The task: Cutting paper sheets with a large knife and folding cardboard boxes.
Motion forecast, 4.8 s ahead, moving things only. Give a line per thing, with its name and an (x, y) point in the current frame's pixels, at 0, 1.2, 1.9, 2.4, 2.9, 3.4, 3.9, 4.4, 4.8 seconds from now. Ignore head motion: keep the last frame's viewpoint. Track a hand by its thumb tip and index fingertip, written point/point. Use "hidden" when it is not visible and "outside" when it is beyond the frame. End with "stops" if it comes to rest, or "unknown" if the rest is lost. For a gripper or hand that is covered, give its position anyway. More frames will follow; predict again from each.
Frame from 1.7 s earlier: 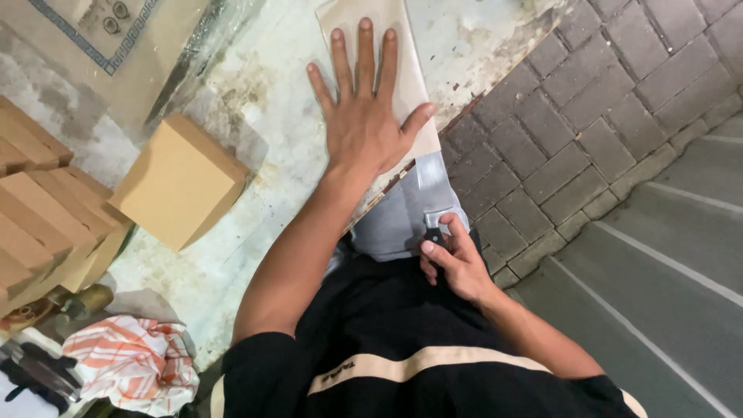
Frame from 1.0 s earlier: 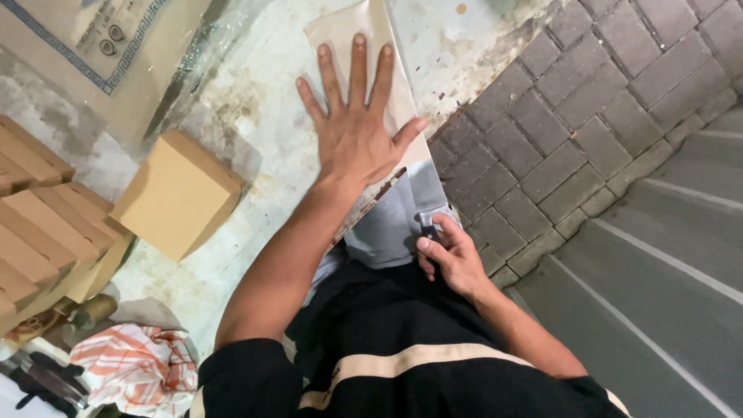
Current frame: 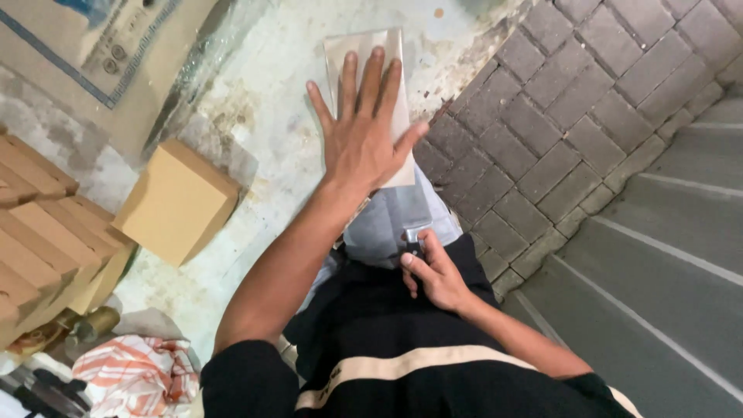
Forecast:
large black-handled knife: (409, 200) (413, 197) (411, 178) (414, 175) (467, 145) (497, 161) (496, 160) (460, 208) (436, 230)
beige paper sheet: (371, 107) (380, 112) (381, 130) (380, 132) (382, 135) (330, 137) (327, 127) (329, 135) (333, 135)
left hand: (425, 123)/(394, 61) (414, 119)/(412, 69) (419, 122)/(412, 67) (419, 124)/(413, 70) (428, 140)/(416, 75) (361, 185)/(379, 109) (313, 187)/(302, 173) (321, 186)/(288, 189) (320, 177)/(283, 186)
right hand: (404, 256)/(411, 250) (393, 236)/(406, 227) (390, 229)/(400, 224) (392, 226)/(401, 219) (423, 216)/(429, 204) (457, 235)/(465, 223) (462, 235)/(467, 212) (473, 281)/(473, 267) (460, 289)/(461, 276)

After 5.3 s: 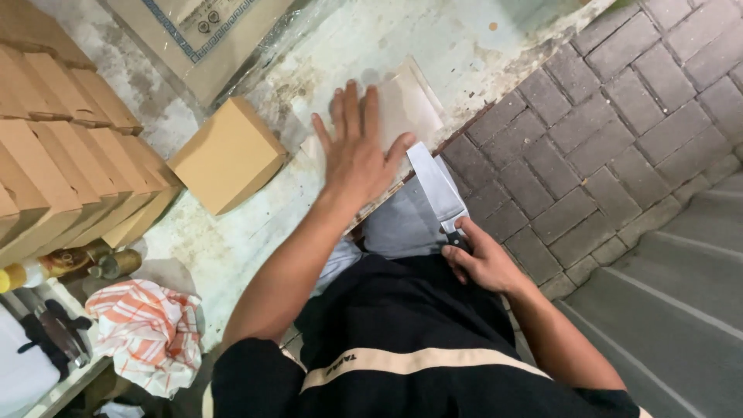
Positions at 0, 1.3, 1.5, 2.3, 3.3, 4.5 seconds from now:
large black-handled knife: (438, 189) (448, 169) (455, 167) (458, 162) (452, 149) (493, 188)
beige paper sheet: (377, 122) (375, 122) (374, 117) (375, 124) (373, 126) (365, 139)
left hand: (410, 141)/(377, 94) (426, 132)/(398, 85) (427, 133)/(398, 84) (433, 138)/(406, 87) (431, 139)/(408, 89) (403, 178)/(380, 112)
right hand: (446, 251)/(448, 235) (456, 220)/(456, 207) (466, 224)/(466, 212) (471, 219)/(470, 204) (461, 206)/(461, 191) (485, 250)/(484, 233)

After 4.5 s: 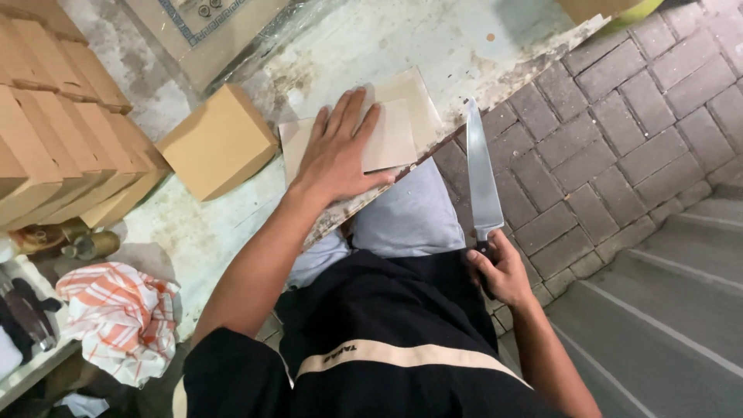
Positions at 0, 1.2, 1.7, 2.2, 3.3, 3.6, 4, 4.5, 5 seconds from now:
large black-handled knife: (483, 192) (472, 212) (456, 211) (455, 199) (446, 186) (446, 195) (434, 189) (432, 170) (438, 183)
beige paper sheet: (362, 134) (362, 131) (352, 113) (352, 112) (350, 120) (358, 134) stops
left hand: (397, 175)/(378, 108) (423, 132)/(422, 117) (419, 127)/(418, 105) (412, 122)/(414, 105) (423, 129)/(402, 66) (430, 154)/(422, 95) (412, 120)/(384, 77) (421, 126)/(406, 80) (421, 130)/(410, 83)
right hand: (471, 252)/(471, 235) (476, 276)/(490, 276) (466, 274)/(460, 259) (463, 263)/(459, 253) (452, 251)/(450, 242) (448, 258)/(449, 254) (429, 249)/(434, 248) (425, 223)/(430, 218) (435, 235)/(439, 224)

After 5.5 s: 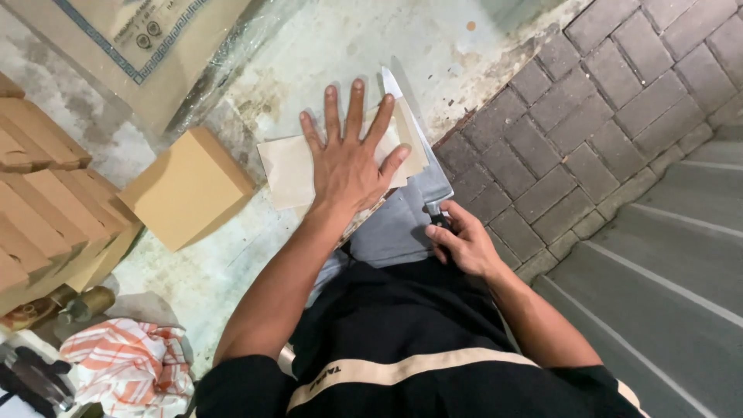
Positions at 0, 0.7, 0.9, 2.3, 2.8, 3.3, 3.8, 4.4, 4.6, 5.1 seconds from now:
large black-handled knife: (426, 168) (443, 42) outside outside stops
beige paper sheet: (342, 156) (369, 141) stops
glossy beige paper piece: hidden (347, 155) (347, 155) (347, 155) (351, 148) (349, 135) (348, 141) (345, 145) (364, 149) (303, 169)
small brown cardboard box: (187, 188) (187, 188) (190, 194) (262, 217) (262, 196) (246, 209) (251, 205) (231, 221) (227, 224) (209, 237)
left hand: (408, 147)/(390, 97) (329, 163)/(327, 122) (256, 220)/(201, 170) (155, 205)/(178, 209) (165, 161)/(173, 136) (311, 283)/(293, 258) (284, 297)/(270, 284) (277, 307)/(257, 292) (273, 306)/(254, 295) (193, 303)/(223, 240)
right hand: (431, 231)/(432, 217) (492, 107)/(493, 59) (494, 57)/(488, 6) (335, 231)/(336, 206) (382, 167)/(378, 163) (378, 164)/(378, 150) (381, 182)/(371, 148) (383, 179)/(368, 134) (391, 154)/(386, 141) (357, 196)/(351, 178)

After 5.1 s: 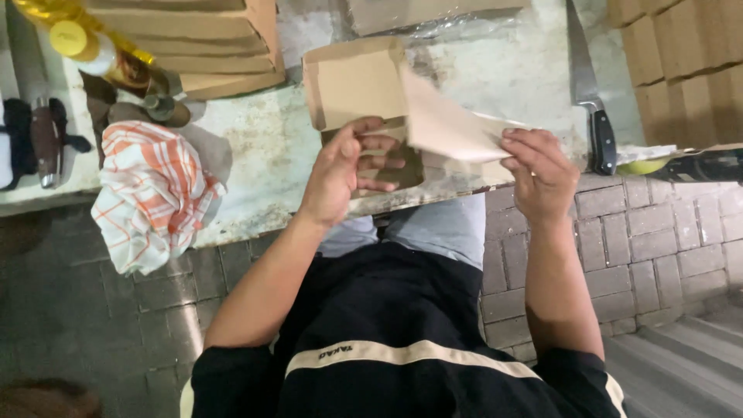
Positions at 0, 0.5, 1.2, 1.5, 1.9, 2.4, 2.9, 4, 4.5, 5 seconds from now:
glossy beige paper piece: (453, 125) (373, 161) (372, 161) (371, 160) (374, 162) (374, 162) (374, 162) hidden hidden hidden
small brown cardboard box: (362, 118) (362, 118) (369, 123) (367, 121) (369, 122) (370, 125) (371, 130) (374, 163) (376, 164) (379, 135)
left hand: (355, 143)/(376, 127) (336, 157)/(317, 120) (345, 207)/(333, 189) (355, 214)/(342, 186) (314, 95)/(294, 88) (314, 82)/(299, 61) (315, 113)/(309, 70) (324, 177)/(336, 171) (327, 190)/(309, 168) (347, 197)/(324, 167)
right hand: (495, 161)/(499, 146) (407, 186)/(408, 171) (400, 197)/(408, 173) (406, 196)/(401, 174) (432, 193)/(448, 121) (450, 204)/(467, 120) (456, 195)/(487, 105) (416, 200)/(439, 121) (415, 220)/(425, 162) (431, 157)/(437, 130)

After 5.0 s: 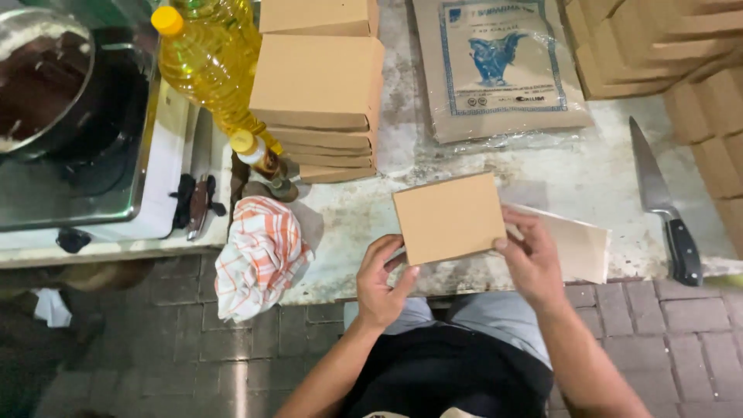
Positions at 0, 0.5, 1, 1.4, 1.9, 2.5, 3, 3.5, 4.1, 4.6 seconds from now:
beige paper sheet: (562, 246) (562, 246) (562, 246) (562, 246) (541, 246) (555, 211) (564, 204) (564, 204) (551, 209) (550, 206)
small brown cardboard box: (449, 218) outside outside hidden hidden hidden hidden hidden hidden hidden
small brown cardboard box: hidden hidden hidden hidden outside outside (499, 228) (462, 221) (466, 215) (460, 213)
left hand: (417, 269)/(400, 241) (399, 263)/(398, 252) (401, 267)/(395, 254) (492, 279)/(497, 249) (511, 266)/(512, 248) (519, 207)/(517, 183) (480, 290)/(462, 220) (419, 188)/(404, 199) (439, 222)/(421, 189) (461, 273)/(455, 254)
right hand: (496, 241)/(502, 219) outside outside (612, 188)/(621, 178) outside outside (470, 274)/(508, 260) (446, 304)/(462, 282) (559, 238)/(570, 220) (560, 240)/(577, 216)

